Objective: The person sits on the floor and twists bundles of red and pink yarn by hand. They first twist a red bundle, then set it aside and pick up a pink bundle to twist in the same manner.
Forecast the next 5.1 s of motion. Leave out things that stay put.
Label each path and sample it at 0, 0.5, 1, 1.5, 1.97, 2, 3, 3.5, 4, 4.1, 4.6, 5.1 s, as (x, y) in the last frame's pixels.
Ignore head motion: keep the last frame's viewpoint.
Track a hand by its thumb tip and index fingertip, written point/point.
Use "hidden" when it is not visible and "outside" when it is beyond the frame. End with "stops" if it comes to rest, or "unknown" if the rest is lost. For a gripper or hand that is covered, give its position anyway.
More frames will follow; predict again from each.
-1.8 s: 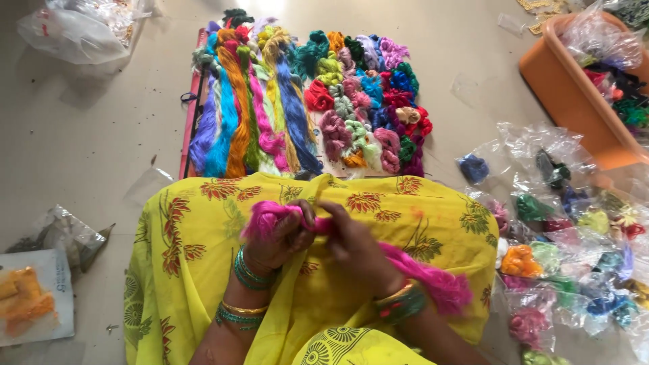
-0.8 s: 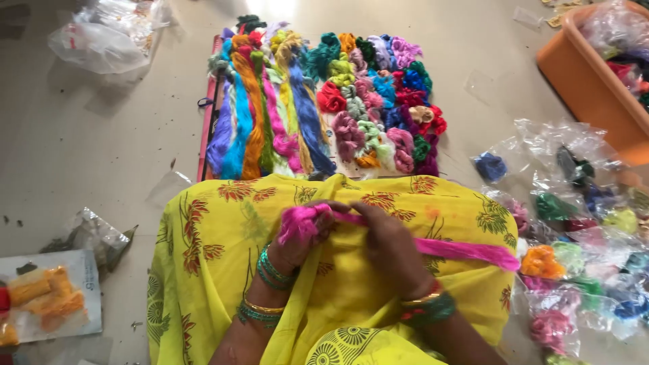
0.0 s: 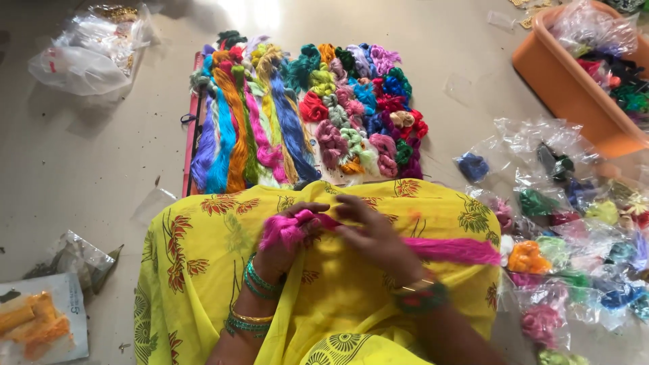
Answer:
bright pink yarn bundle: (375, 237) (372, 230) (380, 237) (379, 222) (391, 232) (389, 232) (386, 235) (376, 224) (389, 226) (378, 221) (383, 241) (403, 238)
left hand: (319, 220)/(327, 211) (305, 209)/(315, 214) (319, 223)/(326, 217) (297, 204)/(304, 206) (319, 221)/(327, 213) (319, 222)/(326, 214) (319, 217)/(322, 225) (312, 213)/(315, 216) (324, 224)/(321, 241) (314, 219)/(318, 228) (324, 222)/(324, 232) (328, 223)/(324, 224)
right hand: (340, 228)/(336, 199) (476, 242)/(463, 233) (323, 246)/(324, 195) (505, 232)/(499, 217) (340, 220)/(334, 199) (329, 221)/(322, 199) (329, 232)/(321, 198) (492, 240)/(494, 229) (332, 236)/(324, 203) (359, 219)/(345, 205) (526, 250)/(525, 229) (352, 229)/(335, 205)

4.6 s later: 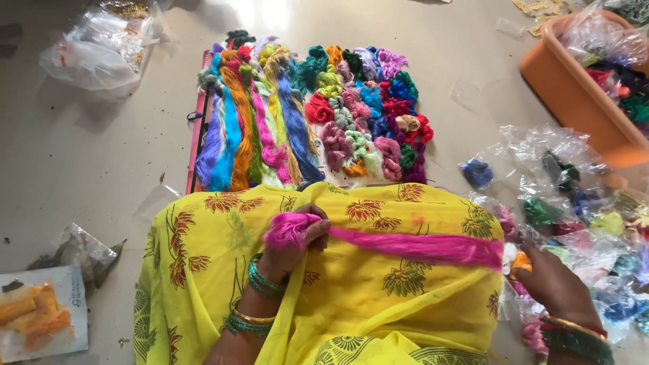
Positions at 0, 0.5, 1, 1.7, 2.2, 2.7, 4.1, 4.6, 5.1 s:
bright pink yarn bundle: (385, 243) (406, 241) (391, 246) (376, 225) (386, 235) (383, 216) (391, 235) (405, 238) (396, 243)
left hand: (327, 222)/(327, 231) (331, 223)/(327, 223) (337, 236)/(334, 229) (326, 226)/(328, 222) (334, 228)/(337, 217) (323, 220)/(324, 215) (326, 219)/(324, 223) (329, 223)/(333, 231) (252, 205)/(268, 209)
right hand: (529, 259)/(528, 238) (354, 230)/(338, 204) (499, 273)/(502, 238) (406, 233)/(392, 218) (470, 236)/(473, 208) (423, 224)/(409, 206) (504, 261)/(506, 245) (347, 232)/(336, 218) (384, 220)/(374, 226)

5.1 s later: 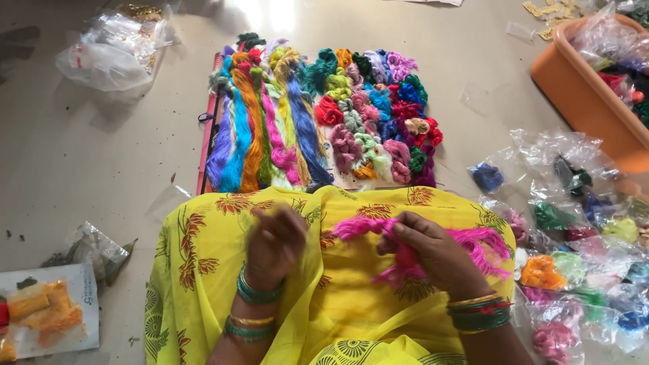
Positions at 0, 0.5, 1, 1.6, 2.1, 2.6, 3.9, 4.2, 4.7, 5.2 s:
bright pink yarn bundle: (411, 248) (381, 251) (402, 249) (393, 232) (410, 252) (397, 237) (408, 255) (420, 257) (406, 245) (424, 254)
left hand: (267, 209)/(283, 213) (309, 219)/(326, 235) (325, 223)/(339, 236) (321, 221)/(334, 235) (336, 227)/(347, 237) (323, 222)/(333, 234) (332, 226)/(340, 230) (342, 239)/(351, 239) (321, 221)/(331, 226) (341, 230)/(340, 228)
right hand: (398, 226)/(389, 231) (390, 264)/(382, 254) (497, 246)/(508, 214) (498, 241)/(490, 222) (424, 251)/(433, 216) (503, 248)/(496, 231) (529, 275)/(524, 256) (362, 261)/(368, 227) (521, 271)/(516, 262) (361, 260)/(368, 218)

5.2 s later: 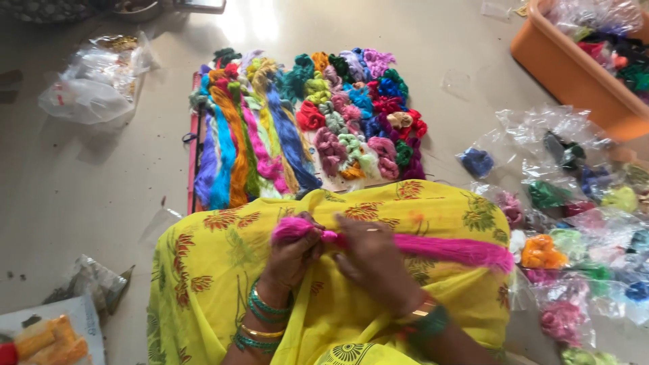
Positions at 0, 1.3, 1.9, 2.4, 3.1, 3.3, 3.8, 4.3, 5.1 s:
bright pink yarn bundle: (400, 243) (385, 235) (384, 250) (375, 245) (391, 249) (379, 251) (386, 243) (383, 249) (388, 239)
left hand: (317, 230)/(316, 229) (295, 223)/(295, 231) (289, 223)/(289, 226) (285, 227)/(290, 231) (296, 228)/(303, 228) (287, 227)/(295, 227) (278, 222)/(287, 224) (285, 225)/(298, 223) (277, 221)/(293, 219)
right hand: (337, 257)/(338, 215) (369, 241)/(348, 220) (469, 240)/(463, 211) (400, 260)/(387, 245) (333, 234)/(321, 219) (338, 244)/(328, 246) (518, 260)/(516, 246) (319, 241)/(313, 224) (509, 247)/(502, 234)

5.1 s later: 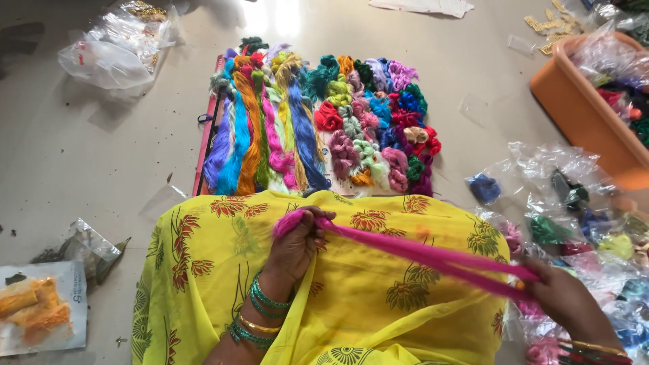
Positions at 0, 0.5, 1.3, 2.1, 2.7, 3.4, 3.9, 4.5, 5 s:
bright pink yarn bundle: (406, 248) (404, 257) (426, 257) (356, 291) (324, 283) (339, 304) (325, 297) (331, 297) (330, 297)
left hand: (303, 213)/(319, 213) (310, 214)/(326, 214) (356, 238)/(368, 239) (261, 276)/(270, 274) (413, 312)/(418, 247) (396, 298)/(403, 299) (358, 270)/(373, 282) (365, 287)/(375, 298) (369, 289)/(367, 283)
right hand: (520, 275)/(514, 261) (340, 249)/(349, 211) (483, 270)/(498, 233) (436, 302)/(432, 293) (419, 299)/(398, 277) (412, 300)/(404, 286) (396, 271)/(383, 264) (378, 308)/(383, 298) (387, 301)/(390, 292)

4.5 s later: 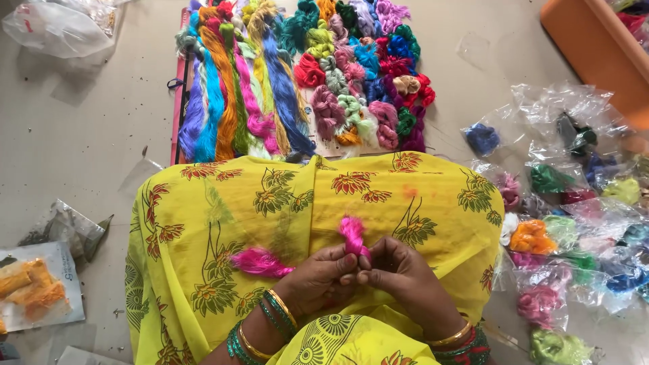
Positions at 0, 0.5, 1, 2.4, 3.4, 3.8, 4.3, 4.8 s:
bright pink yarn bundle: (314, 266) (313, 266) (311, 268) (311, 269) (310, 268) (313, 264) (312, 263) (332, 261)
left hand: (349, 255)/(360, 265) (353, 256)/(351, 250) (354, 262)/(343, 233) (349, 255)/(359, 253) (353, 265)/(349, 258) (350, 260)/(350, 248) (352, 258)/(356, 249) (340, 263)/(343, 258)
right hand: (362, 275)/(368, 264) (372, 268)/(375, 258) (364, 274)/(352, 246) (373, 259)/(373, 249) (383, 262)/(372, 262) (391, 257)/(387, 247) (363, 271)/(367, 225) (420, 253)/(420, 242)

